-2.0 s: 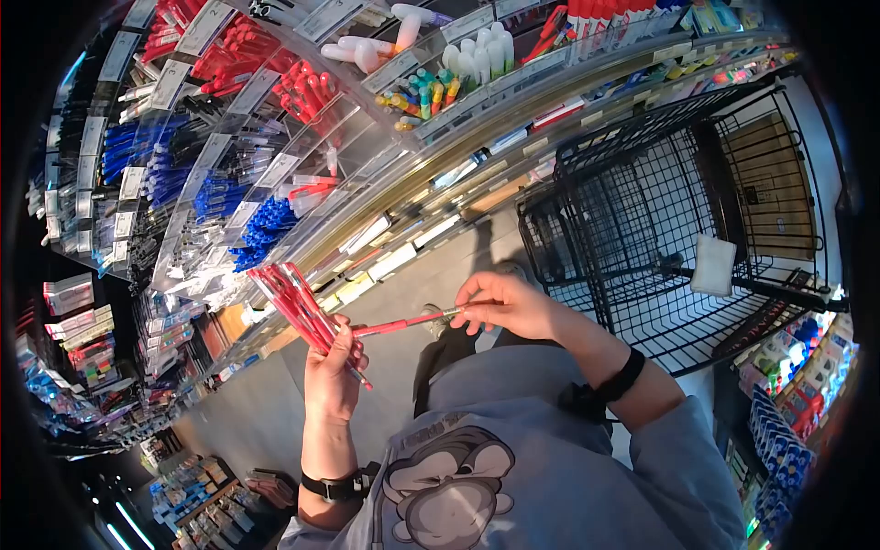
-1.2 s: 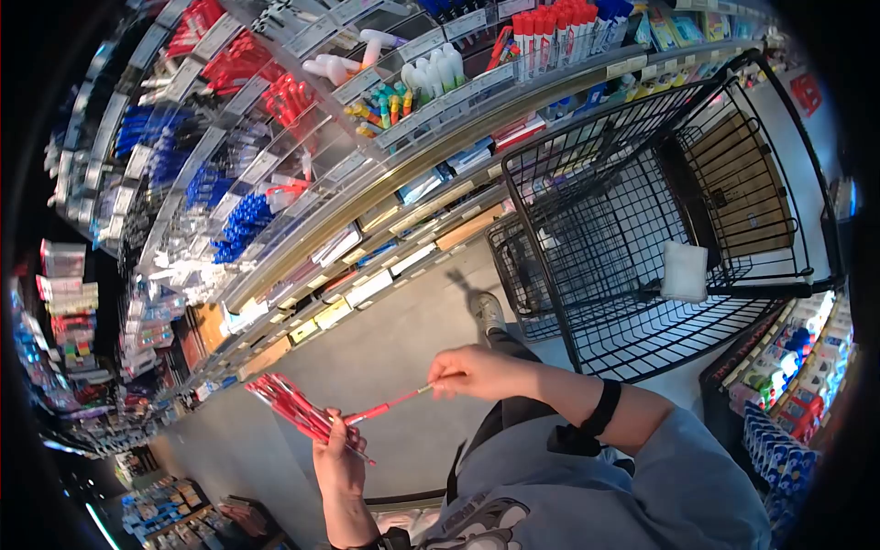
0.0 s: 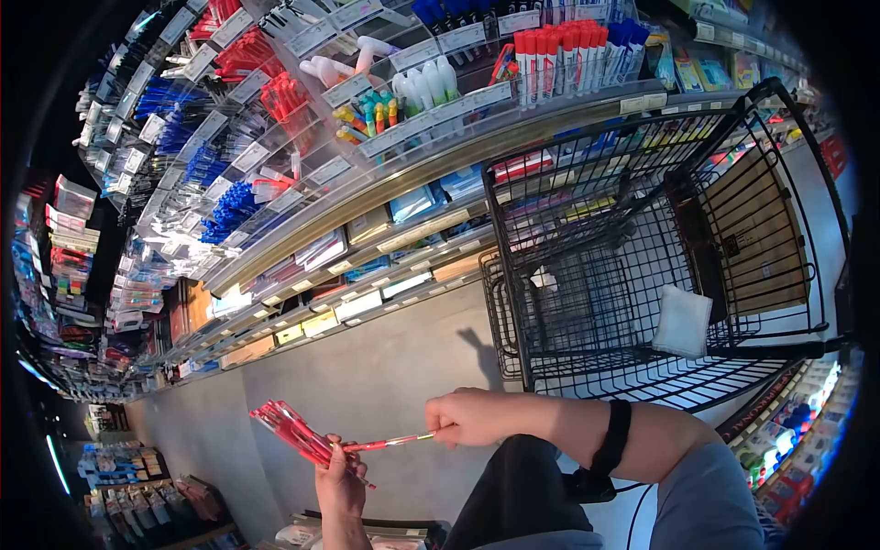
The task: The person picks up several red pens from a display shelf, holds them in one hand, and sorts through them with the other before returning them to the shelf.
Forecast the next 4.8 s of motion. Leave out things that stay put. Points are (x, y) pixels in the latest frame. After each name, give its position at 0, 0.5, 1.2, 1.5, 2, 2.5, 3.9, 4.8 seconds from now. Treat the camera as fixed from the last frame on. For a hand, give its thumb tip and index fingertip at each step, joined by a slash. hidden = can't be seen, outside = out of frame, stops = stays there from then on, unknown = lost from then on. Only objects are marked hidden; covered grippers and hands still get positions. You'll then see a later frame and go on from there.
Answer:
bunch of red pens: (303, 437) (305, 442) (314, 481) (319, 494) (316, 491) (357, 427) (384, 386) (375, 383)
red gel pen: (389, 441) (393, 443) (395, 459) (396, 462) (387, 438) (441, 363) (476, 322) (463, 329)
left hand: (335, 444)/(335, 440) (334, 445)/(335, 439) (340, 473)/(340, 466) (343, 483)/(347, 475) (343, 476)/(345, 467) (390, 410)/(392, 403) (413, 364)/(422, 361) (408, 371)/(413, 366)
right hand: (441, 437)/(442, 432) (446, 442)/(448, 437) (450, 442)/(450, 438) (450, 441)/(450, 439) (421, 397)/(418, 398) (486, 301)/(471, 304) (535, 264)/(516, 272) (512, 275)/(497, 283)

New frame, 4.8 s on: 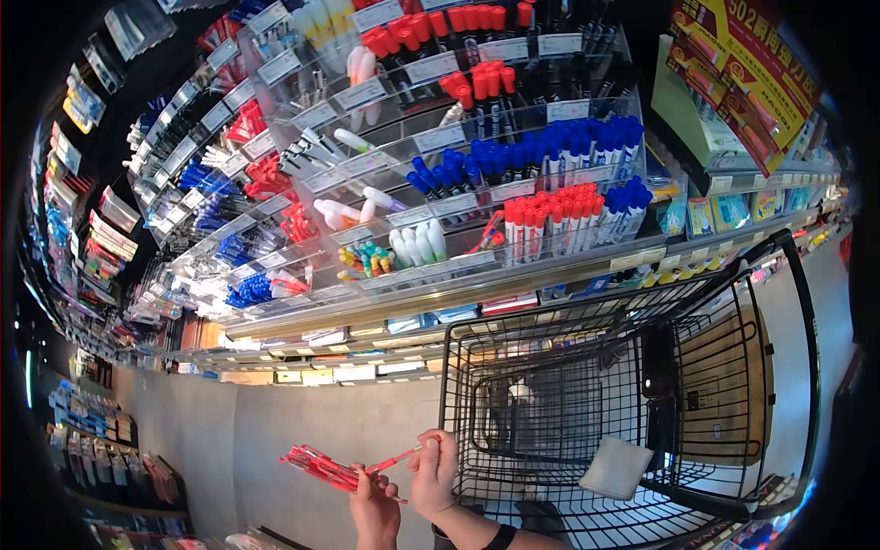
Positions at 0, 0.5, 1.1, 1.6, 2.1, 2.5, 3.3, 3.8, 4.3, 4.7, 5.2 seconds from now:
bunch of red pens: (330, 472) (314, 449) (310, 429) (307, 428) (306, 413) (316, 383) (273, 353) (243, 369) (244, 368) (242, 370) (234, 378)
red gel pen: (393, 459) (372, 456) (358, 446) (353, 446) (357, 439) (366, 420) (311, 375) (280, 383) (259, 357) (254, 379) (247, 385)
left hand: (354, 471)/(359, 468) (336, 458)/(340, 456) (329, 445)/(332, 445) (324, 444)/(326, 445) (322, 429)/(325, 430) (326, 405)/(330, 407) (284, 369)/(290, 371) (256, 379)/(261, 382) (253, 378)/(265, 378) (251, 383)/(266, 382) (243, 390)/(257, 385)
right hand: (430, 441)/(422, 440) (403, 445)/(399, 442) (393, 436)/(392, 437) (382, 436)/(385, 443) (399, 437)/(401, 442) (418, 415)/(417, 424) (345, 370)/(345, 385) (306, 368)/(307, 387) (273, 379)/(280, 388) (262, 411)/(272, 421) (255, 412)/(264, 421)

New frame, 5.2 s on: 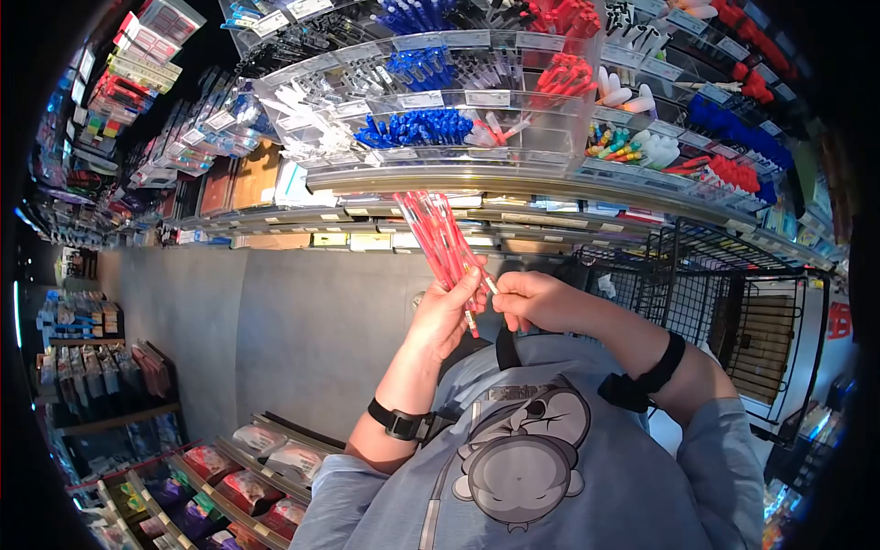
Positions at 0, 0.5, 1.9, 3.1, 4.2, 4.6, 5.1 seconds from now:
bunch of red pens: (440, 250) (438, 251) (533, 286) (565, 288) (646, 265) (674, 269) (676, 264)
red gel pen: hidden hidden (507, 272) (511, 281) (551, 300) (553, 261) (559, 252)
left hand: (474, 269)/(482, 260) (470, 274)/(477, 261) (515, 317)/(548, 307) (539, 363)/(568, 322) (502, 363)/(534, 311) (459, 271)/(471, 242) (462, 255)/(479, 234)
right hand: (496, 301)/(503, 312) (485, 309)/(494, 317) (520, 292)/(500, 280) (543, 307)/(531, 281) (620, 245)/(611, 255) (655, 241)/(649, 253) (660, 238)/(649, 242)

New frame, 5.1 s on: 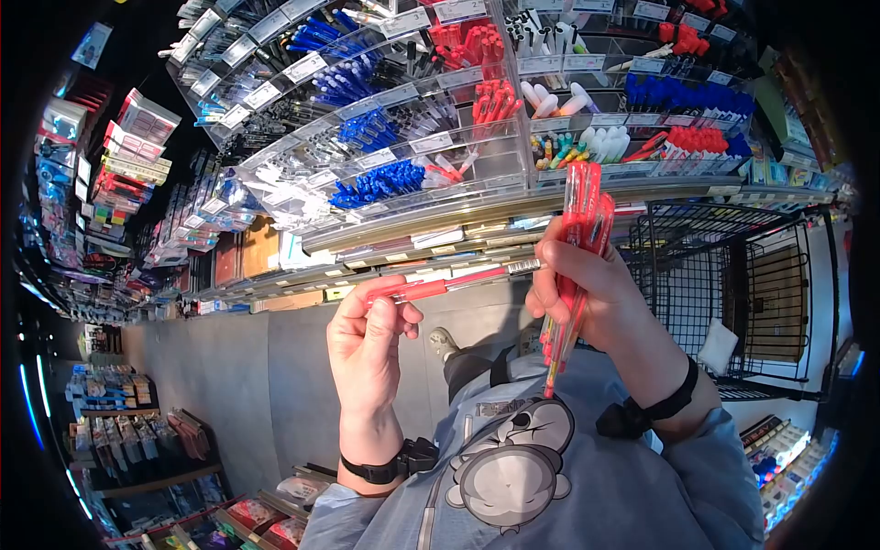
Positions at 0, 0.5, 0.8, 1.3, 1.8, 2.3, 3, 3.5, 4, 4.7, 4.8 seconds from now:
bunch of red pens: (577, 264) (572, 264) (570, 262) (569, 262) (554, 271) (518, 284) (491, 297) (494, 291) (496, 294) stops
red gel pen: (454, 282) (449, 281) (448, 280) (448, 279) (449, 285) (430, 298) (415, 305) stops
left hand: (379, 299)/(396, 279) (374, 298)/(392, 278) (373, 295)/(390, 276) (375, 296)/(391, 276) (389, 297)/(403, 286) (388, 312)/(401, 297) unknown
right hand: (549, 245)/(545, 251) (545, 245)/(542, 254) (544, 246)/(540, 253) (543, 247)/(538, 254) (534, 248)/(530, 256) (500, 252)/(498, 269) (476, 265)/(480, 284) (478, 261)/(473, 269) (480, 262)/(478, 273) (478, 269)/(478, 284) (478, 271)/(479, 286)

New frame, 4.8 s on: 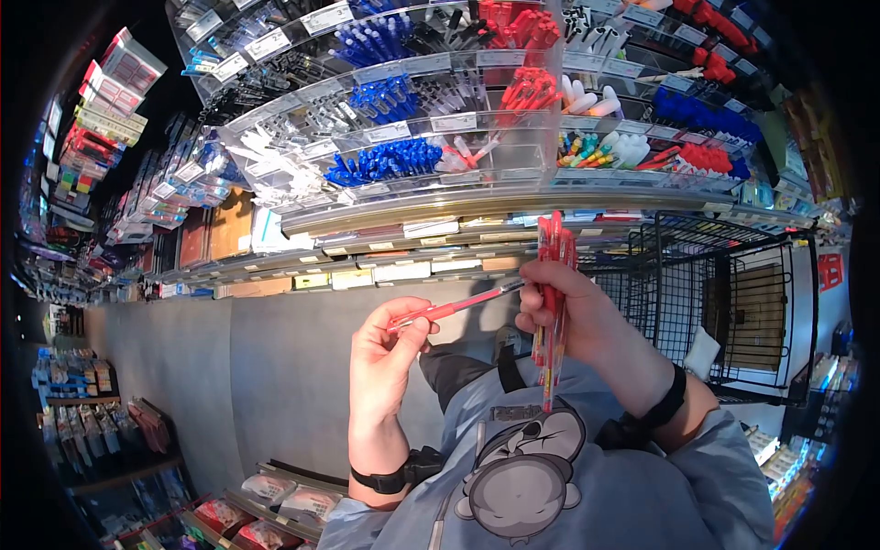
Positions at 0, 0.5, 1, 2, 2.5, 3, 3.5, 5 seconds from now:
bunch of red pens: (553, 300) (557, 302) (550, 304) (506, 310) (495, 306) (518, 304) (541, 304) (569, 305)
red gel pen: (458, 305) (464, 306) (458, 309) (418, 320) (412, 320) (435, 313) (464, 314) (499, 311)
left hand: (425, 320)/(427, 304) (431, 319)/(434, 303) (436, 326)/(432, 306) (401, 338)/(396, 322) (395, 338)/(392, 321) (414, 324)/(419, 322) (438, 323)/(448, 337) (471, 324)/(477, 327)
right hand: (533, 267)/(534, 284) (537, 268)/(538, 286) (533, 270)/(537, 288) (483, 275)/(486, 286) (472, 271)/(473, 281) (496, 266)/(499, 282) (524, 268)/(525, 282) (554, 271)/(549, 283)

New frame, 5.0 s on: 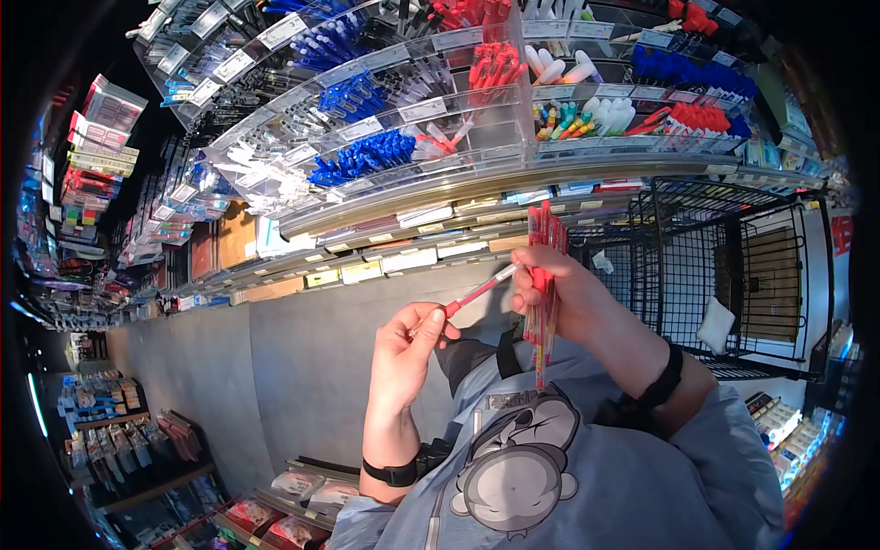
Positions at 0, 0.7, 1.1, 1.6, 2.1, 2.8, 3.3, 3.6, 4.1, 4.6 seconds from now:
bunch of red pens: (543, 286) (552, 276) (559, 272) (582, 257) (601, 239) (671, 214) (582, 135) (448, 132) (353, 163) (322, 181)
red gel pen: (469, 297) (461, 292) (463, 287) (482, 269) (497, 236) (508, 115) hidden hidden hidden hidden
left hand: (441, 312)/(450, 314) (445, 316)/(437, 293) (446, 311)/(433, 285) (461, 306)/(440, 269) (445, 259)/(441, 245) (515, 126)/(513, 109) (514, 137)/(526, 162) (463, 201)/(478, 202) (353, 189)/(395, 182) (321, 199)/(378, 183)
right hand: (523, 251)/(520, 264) (532, 248)/(509, 249) (542, 259)/(509, 243) (563, 241)/(534, 228) (589, 216)/(563, 207) (667, 192)/(656, 177) (568, 101)/(555, 101) (417, 128)/(416, 141) (387, 135)/(378, 134) (383, 115)/(377, 122)

